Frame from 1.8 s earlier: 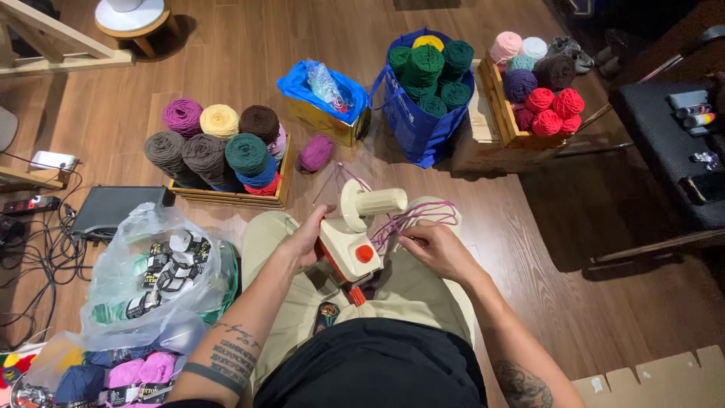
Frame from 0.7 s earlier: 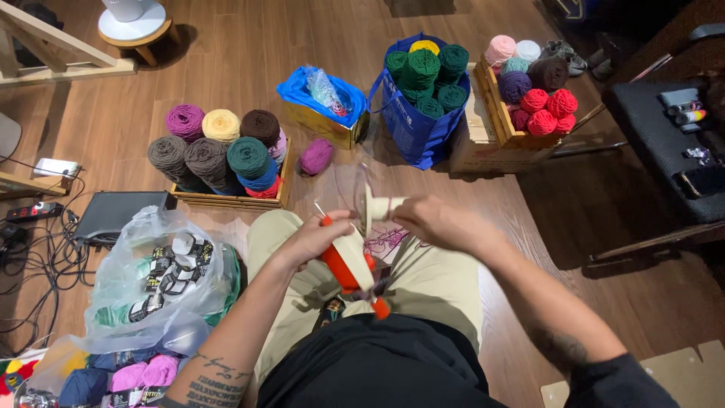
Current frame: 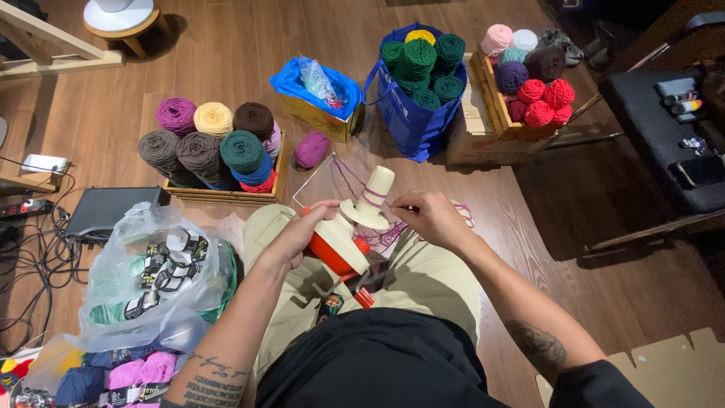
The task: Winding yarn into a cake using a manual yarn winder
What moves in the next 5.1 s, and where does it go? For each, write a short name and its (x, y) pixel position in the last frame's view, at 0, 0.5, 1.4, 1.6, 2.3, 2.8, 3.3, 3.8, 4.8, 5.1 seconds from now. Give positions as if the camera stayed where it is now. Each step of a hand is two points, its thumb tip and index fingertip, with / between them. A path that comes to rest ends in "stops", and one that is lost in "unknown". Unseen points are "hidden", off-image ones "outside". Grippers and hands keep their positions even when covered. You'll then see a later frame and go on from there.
cream and red yarn winder: (349, 230) (341, 255) (360, 233) (364, 230) (372, 223) (374, 224) (376, 219) (375, 213) (378, 211) (379, 209)
magenta yarn strand: (379, 202) (391, 228) (381, 187) (380, 178) (383, 169) (384, 169) (384, 165) (384, 164) (389, 157) (389, 157)
left hand: (334, 216)/(341, 200) (338, 243)/(355, 219) (340, 216)/(348, 198) (340, 213)/(350, 194) (353, 218)/(350, 181) (356, 218)/(352, 185) (365, 219)/(356, 182) (370, 226)/(357, 188) (379, 221)/(366, 184) (378, 221)/(361, 185)
right hand: (396, 215)/(391, 210) (390, 219)/(390, 220) (395, 197)/(391, 189) (393, 191)/(389, 187) (395, 176)/(392, 173) (401, 173)/(399, 167) (396, 175)/(411, 162) (401, 174)/(406, 170) (405, 164)/(403, 158) (407, 160)/(406, 158)

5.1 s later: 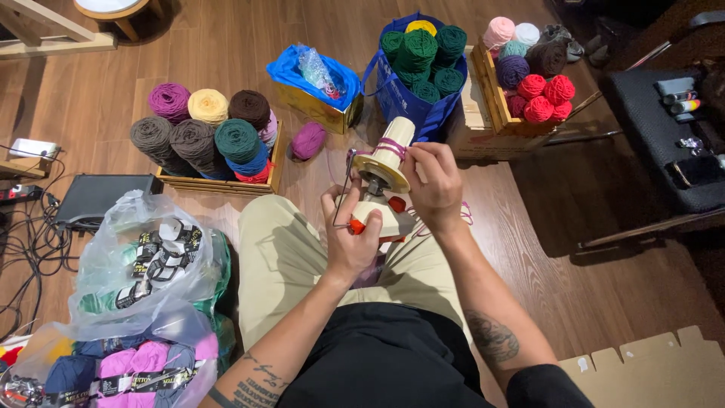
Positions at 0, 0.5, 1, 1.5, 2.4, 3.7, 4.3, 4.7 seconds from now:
cream and red yarn winder: (379, 202) (383, 204) (383, 201) (379, 216) (358, 237) (330, 185) (324, 183) (327, 175)
magenta yarn strand: (391, 148) (394, 146) (394, 142) (393, 155) (397, 188) (322, 129) (317, 130) (321, 123)
left hand: (378, 215)/(361, 178) (383, 213)/(377, 201) (379, 210)/(375, 194) (356, 201)/(361, 179) (333, 212)/(354, 184) (320, 186)/(310, 178) (318, 182)/(307, 175) (325, 172)/(313, 165)
right hand: (409, 152)/(408, 150) (414, 148)/(417, 141) (414, 144)/(411, 142) (432, 138)/(442, 127) (385, 194)/(382, 194) (385, 209)/(373, 225) (372, 186)/(363, 182) (384, 144)/(382, 147)

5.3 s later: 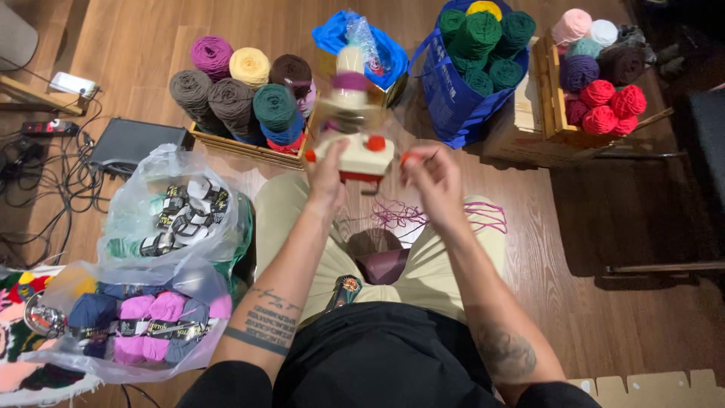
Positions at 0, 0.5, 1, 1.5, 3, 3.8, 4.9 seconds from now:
cream and red yarn winder: (353, 142) (317, 149) (280, 158) (292, 155) (393, 125) (394, 132) (402, 147)
magenta yarn strand: (350, 83) (301, 85) (259, 95) (268, 100) (405, 63) (405, 68) (411, 91)
left hand: (351, 140)/(337, 134) (315, 150)/(297, 142) (282, 150)/(267, 147) (287, 158)/(274, 155) (380, 117)/(372, 116) (378, 120)/(369, 119) (395, 137)/(383, 136)
right hand: (406, 160)/(409, 154) (370, 157)/(373, 154) (338, 164)/(341, 161) (346, 169)/(348, 161) (419, 192)/(426, 174) (411, 203)/(420, 187) (461, 154)/(466, 141)

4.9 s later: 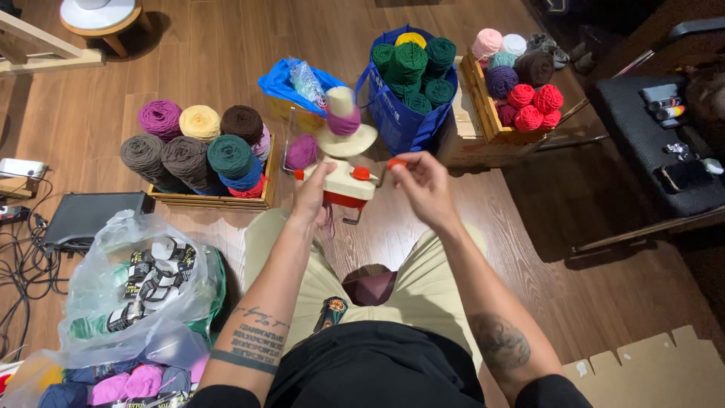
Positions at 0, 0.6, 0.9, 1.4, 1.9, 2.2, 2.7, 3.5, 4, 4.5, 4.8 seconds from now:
cream and red yarn winder: (343, 170) (343, 174) (334, 169) (339, 170) (348, 169) (362, 174) (353, 176) (372, 173) (352, 167) stops
magenta yarn strand: (343, 120) (344, 120) (336, 112) (338, 118) (337, 112) (372, 122) (352, 123) (378, 120) (351, 109) (352, 114) (350, 116)
left hand: (336, 162)/(327, 164) (338, 165)/(327, 168) (325, 159)/(315, 160) (330, 164)/(322, 163) (333, 169)/(325, 164) (368, 172)/(348, 158) (349, 173)/(336, 164) (370, 175)/(351, 155) (342, 164)/(329, 150) (349, 166)/(334, 150) (346, 164)/(330, 145)
right hand: (394, 166)/(397, 155) (400, 161)/(402, 153) (367, 220)/(369, 212) (374, 206)/(376, 198) (399, 174)/(401, 167) (424, 162)/(423, 155) (401, 182)/(402, 176) (431, 168)/(432, 159) (385, 221)/(388, 209) (412, 160)/(411, 156) (403, 170)/(403, 161)

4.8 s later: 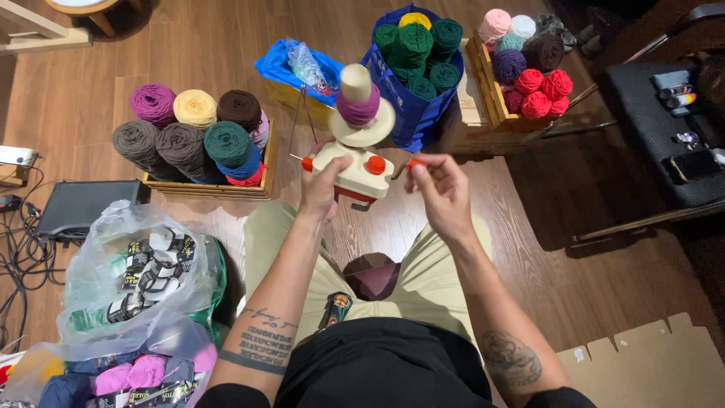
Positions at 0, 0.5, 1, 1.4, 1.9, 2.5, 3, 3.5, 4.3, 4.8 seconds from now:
cream and red yarn winder: (356, 159) (358, 172) (355, 175) (340, 155) (345, 154) (357, 172) (341, 171) (363, 176) (348, 170) (341, 181)
magenta yarn strand: (358, 105) (359, 120) (357, 125) (332, 103) (341, 105) (362, 123) (346, 122) (364, 129) (345, 118) (333, 125)
left hand: (354, 157)/(336, 137) (356, 179)/(342, 171) (355, 173)/(338, 163) (337, 152)/(323, 144) (344, 154)/(328, 144) (363, 172)/(342, 152) (347, 173)/(322, 155) (369, 179)/(343, 163) (351, 171)/(331, 158) (344, 178)/(325, 165)
right hand: (414, 165)/(414, 155) (417, 154)/(417, 149) (408, 160)/(408, 156) (385, 188)/(384, 186) (393, 195)/(393, 191) (423, 174)/(419, 168) (388, 219)/(387, 208) (424, 173)/(420, 167) (407, 164)/(408, 153) (401, 165)/(397, 166)

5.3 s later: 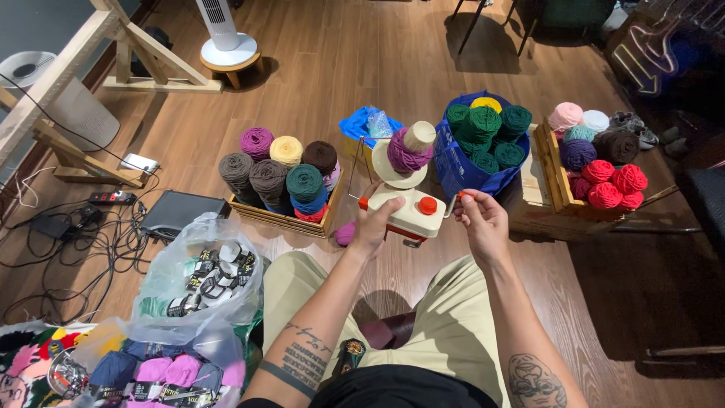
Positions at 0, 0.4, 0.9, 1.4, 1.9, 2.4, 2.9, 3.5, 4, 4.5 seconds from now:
cream and red yarn winder: (403, 201) (405, 200) (408, 193) (473, 201) (551, 198) (571, 148) (592, 113) (598, 88) (590, 63) (548, 74)
magenta yarn strand: (409, 151) (409, 152) (408, 147) (487, 154) (584, 156) (599, 118) (616, 91) (621, 49) (603, 25) (561, 36)
left hand: (410, 198)/(393, 178) (417, 205)/(395, 190) (411, 195)/(395, 189) (470, 201)/(458, 188) (569, 208)/(557, 177) (579, 158)/(559, 141) (595, 121)/(579, 103) (604, 91)/(585, 81) (589, 63)/(568, 60) (549, 71)/(534, 72)
right hand: (466, 196)/(464, 190) (457, 201)/(459, 192) (455, 232)/(454, 227) (497, 254)/(500, 249) (613, 219)/(612, 218) (634, 175)/(636, 175) (634, 149)/(637, 147) (663, 102)/(666, 100) (617, 105)/(619, 104) (578, 109)/(580, 109)

